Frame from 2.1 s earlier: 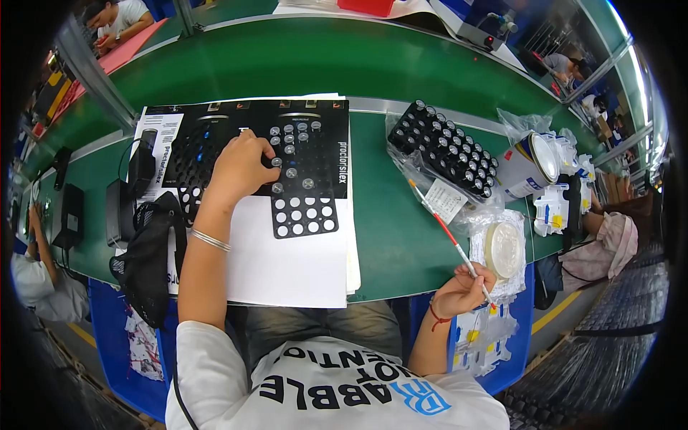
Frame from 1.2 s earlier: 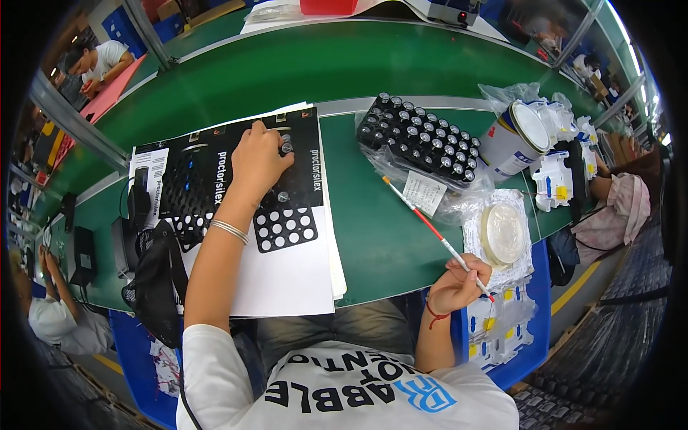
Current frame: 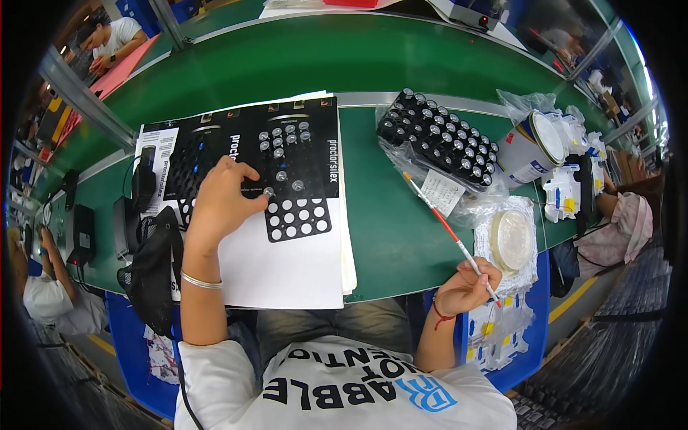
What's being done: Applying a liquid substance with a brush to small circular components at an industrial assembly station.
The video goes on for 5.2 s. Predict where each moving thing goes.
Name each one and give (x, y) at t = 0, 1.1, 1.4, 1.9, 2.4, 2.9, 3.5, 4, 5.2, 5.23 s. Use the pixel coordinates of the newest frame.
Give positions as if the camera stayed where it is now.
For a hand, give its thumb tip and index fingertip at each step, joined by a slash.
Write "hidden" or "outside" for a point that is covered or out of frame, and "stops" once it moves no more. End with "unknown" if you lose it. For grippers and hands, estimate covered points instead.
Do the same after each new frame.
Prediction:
small black knob with silver top: (269, 192) (263, 156) stops
small black knob with silver top: (282, 176) (282, 176) (282, 176) (282, 176) (282, 176) (282, 176) (281, 158) (293, 149) stops
left hand: (261, 196)/(252, 179) (265, 164)/(253, 156) (268, 163)/(254, 157) (270, 165)/(256, 158) (268, 166)/(257, 159) (280, 190)/(274, 174) (283, 172)/(273, 161) (294, 156)/(282, 147) (294, 196)/(289, 178) (294, 196)/(289, 179)

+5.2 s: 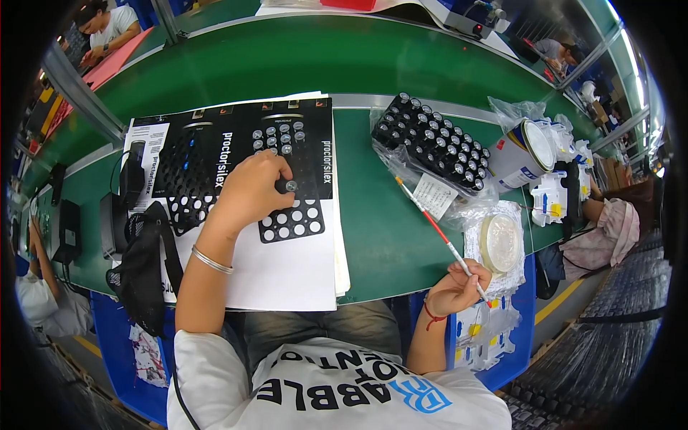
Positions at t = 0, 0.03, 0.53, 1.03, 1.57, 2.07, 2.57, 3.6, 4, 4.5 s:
small black knob with silver top: (290, 186) (290, 186) (302, 148) stops
left hand: (287, 196)/(282, 178) (288, 196)/(283, 179) (300, 157)/(292, 147) (299, 154)/(289, 144) (300, 156)/(291, 141) (299, 154)/(289, 142) (315, 182)/(318, 165) (323, 192)/(319, 174) (325, 192)/(320, 174) (330, 194)/(321, 174)

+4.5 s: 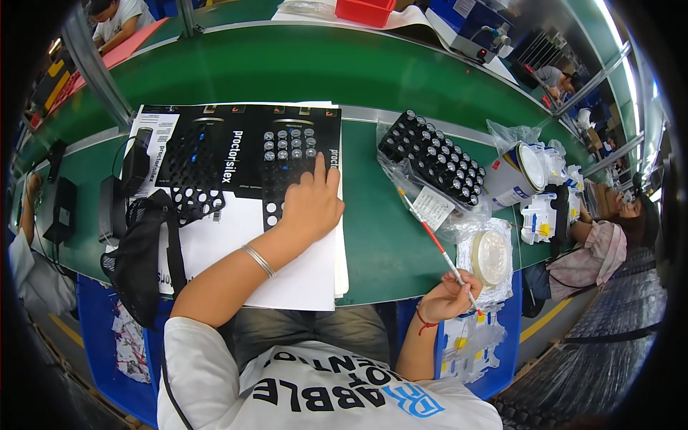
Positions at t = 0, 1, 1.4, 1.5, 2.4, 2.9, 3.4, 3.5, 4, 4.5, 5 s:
red and white paintbrush: (440, 248) (457, 276) (470, 285) (487, 287) (524, 300) (509, 291) (525, 297) (527, 299) (517, 296) (515, 293) (452, 267)
small black knob with silver top: hidden (398, 113) (396, 100) (396, 109) (326, 218) (328, 227) (329, 229) (326, 227) (323, 220) (324, 218) (334, 212)
left hand: (333, 200)/(326, 180) (400, 123)/(393, 106) (402, 108)/(395, 98) (400, 120)/(397, 106) (320, 224)/(340, 210) (321, 231)/(349, 212) (325, 246)/(331, 205) (323, 245)/(327, 204) (318, 229)/(320, 217) (318, 224)/(321, 216) (325, 216)/(328, 214)
right hand: (472, 285)/(466, 277) (490, 306)/(485, 302) (503, 317)/(498, 313) (515, 322)/(511, 317) (544, 325)/(535, 318) (541, 338)/(533, 324) (544, 339)/(537, 326) (545, 334)/(538, 324) (532, 310)/(522, 306) (534, 310)/(524, 305) (496, 300)/(492, 295)

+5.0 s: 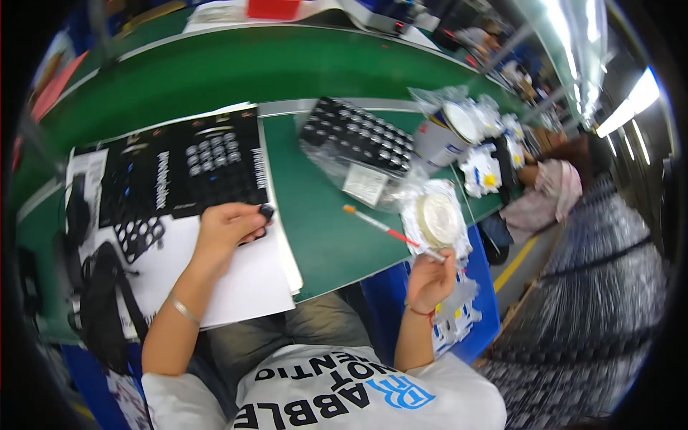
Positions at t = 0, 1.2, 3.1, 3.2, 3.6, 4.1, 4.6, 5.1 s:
red and white paintbrush: (400, 236) (349, 237) hidden (355, 229) (356, 229) (356, 224) (364, 213) (367, 215)
small black knob with silver top: (265, 212) (259, 209) (194, 184) stops
left hand: (258, 219)/(261, 215) (257, 211)/(262, 209) (196, 194)/(186, 189) (196, 195)/(185, 189) (190, 191)/(182, 188) (178, 195)/(172, 189) (248, 313)/(196, 281) (252, 317)/(210, 292)
right hand: (454, 258)/(448, 253) (401, 251)/(390, 246) unknown

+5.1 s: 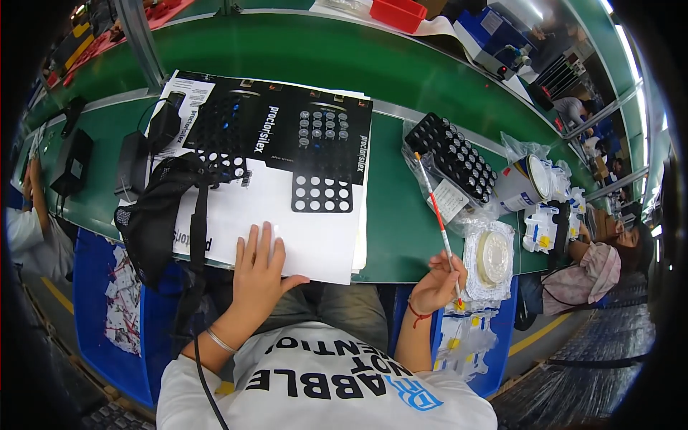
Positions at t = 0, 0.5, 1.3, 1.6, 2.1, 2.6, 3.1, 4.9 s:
left hand: (302, 281)/(275, 243) (346, 284)/(339, 254) (341, 279)/(337, 277) (338, 279)/(343, 272) (337, 278)/(331, 281) (342, 274)/(339, 274) (345, 281)/(347, 262) (326, 269)/(321, 269)

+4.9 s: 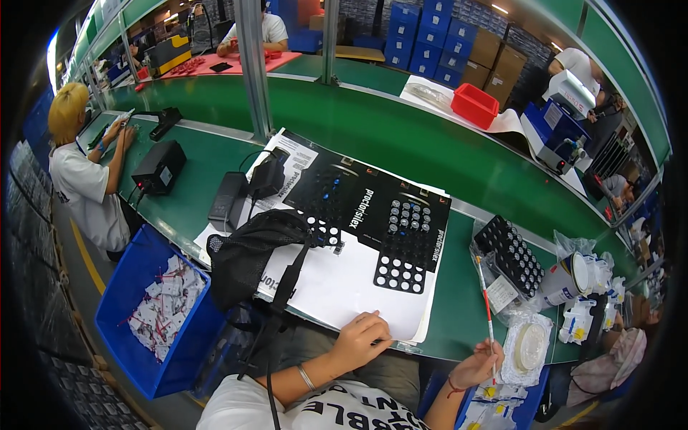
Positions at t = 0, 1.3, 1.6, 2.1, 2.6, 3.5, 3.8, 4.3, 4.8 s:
red and white paintbrush: hidden (538, 346) (543, 366) (550, 379) (551, 371) (550, 369) (515, 353) (489, 341) (487, 338)
small black knob with silver top: hidden (497, 250) (498, 244) (506, 256) (431, 275) (426, 279) (439, 289) stops
left hand: (390, 338)/(386, 336) (502, 258)/(501, 248) (503, 253)/(500, 241) (500, 263)/(505, 249) (424, 280)/(433, 268) (420, 287)/(427, 273) (432, 291)/(433, 282) (437, 291)/(437, 286) (436, 289)/(437, 285)

